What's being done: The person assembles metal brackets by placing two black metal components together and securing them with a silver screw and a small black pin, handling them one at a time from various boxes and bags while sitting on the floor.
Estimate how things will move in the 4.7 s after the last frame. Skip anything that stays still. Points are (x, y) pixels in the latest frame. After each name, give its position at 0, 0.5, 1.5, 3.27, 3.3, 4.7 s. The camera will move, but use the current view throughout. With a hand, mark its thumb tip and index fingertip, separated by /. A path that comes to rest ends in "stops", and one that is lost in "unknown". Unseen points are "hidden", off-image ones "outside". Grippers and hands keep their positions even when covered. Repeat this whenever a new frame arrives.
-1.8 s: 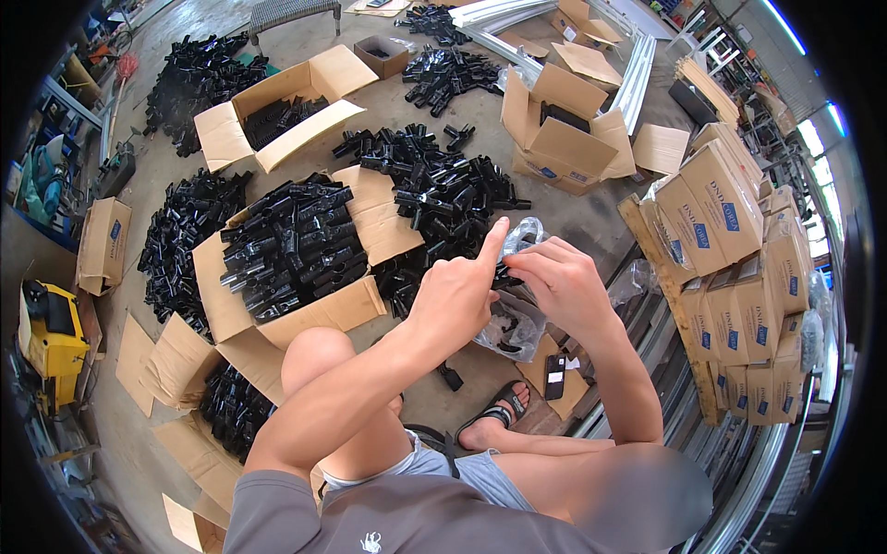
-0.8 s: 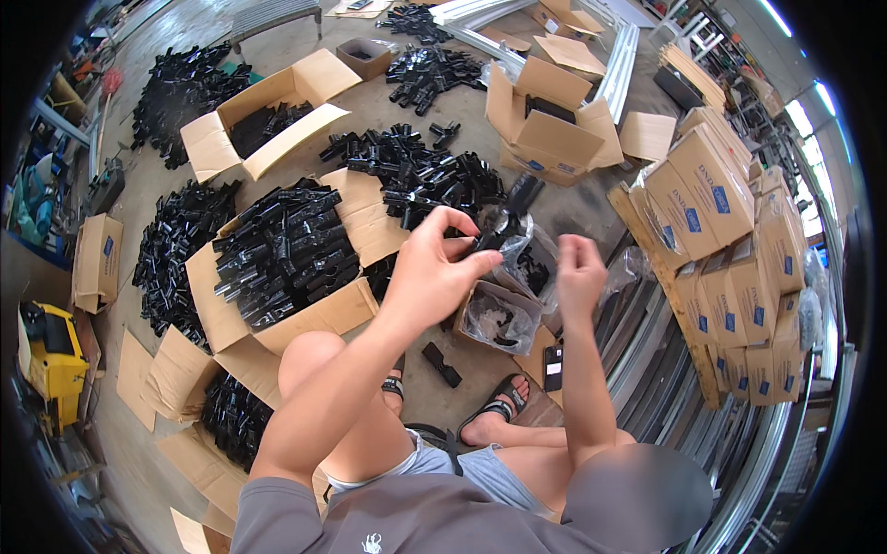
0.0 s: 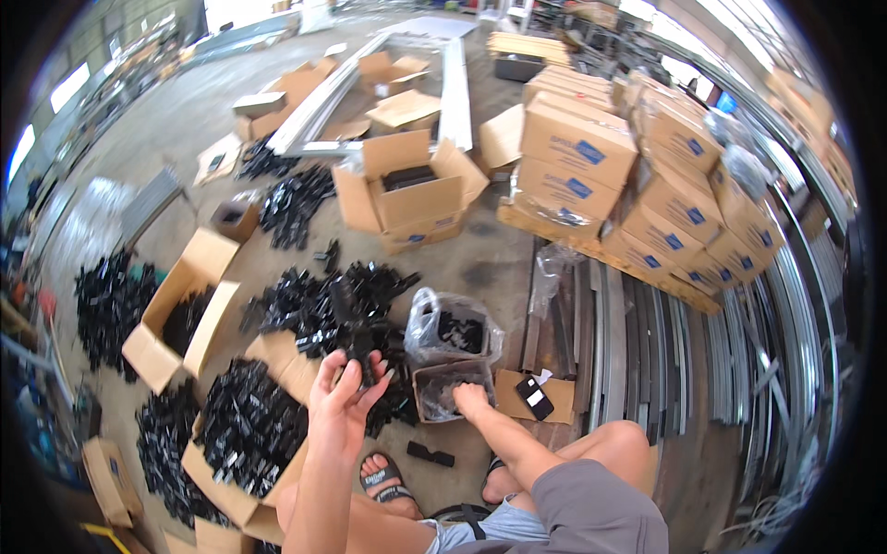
black metal bracket assembly: (353, 327) (353, 331) (369, 334) (382, 344) (379, 344) (394, 346)
left hand: (350, 365)/(348, 354) (350, 363)/(351, 352) (367, 366)/(358, 357) (385, 382)/(366, 370) (384, 381)/(366, 370) (395, 382)/(377, 371)
right hand: (461, 398)/(462, 398) (464, 400)/(463, 397) (451, 363)/(450, 364) (402, 371)/(408, 364) (403, 371)/(409, 362) (407, 364)/(414, 367)

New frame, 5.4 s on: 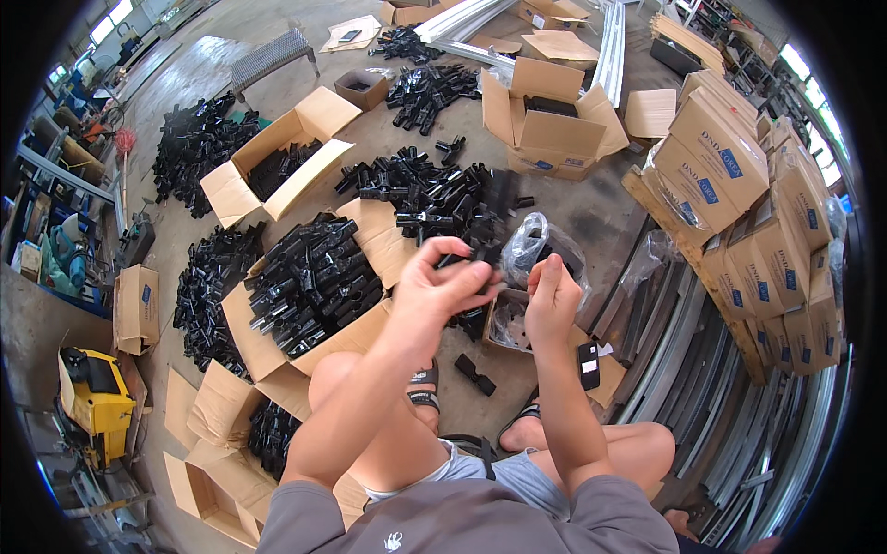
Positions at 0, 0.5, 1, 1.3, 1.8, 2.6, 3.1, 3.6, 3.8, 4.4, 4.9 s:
black metal bracket assembly: (489, 222) (273, 405) hidden hidden hidden hidden hidden hidden hidden hidden hidden
black metal bracket half: (475, 374) (475, 374) (475, 374) (473, 369) (474, 366) (473, 312) (536, 297) (567, 316) (556, 318) (548, 316) (548, 317)
black metal bracket half: hidden hidden hidden hidden hidden (457, 305) (515, 286) (514, 294) (516, 296) (533, 315) (535, 316)
left hand: (476, 266)/(464, 250) (270, 412)/(278, 410) (298, 395)/(291, 391) (288, 351)/(274, 334) (290, 361)/(273, 343) (451, 346)/(440, 323) (506, 326)/(497, 302) (516, 324)/(512, 308) (516, 332)/(508, 309) (525, 350)/(521, 326) (523, 358)/(522, 329)
right hand: (551, 256)/(532, 284) (570, 301)/(558, 312) (474, 355)/(484, 359) (475, 373)/(482, 366) (476, 373)/(483, 368) (456, 328)/(454, 330) (524, 298)/(509, 296) (561, 293)/(534, 291) (566, 297)/(530, 296) (571, 303)/(534, 294) (561, 299)/(542, 293)

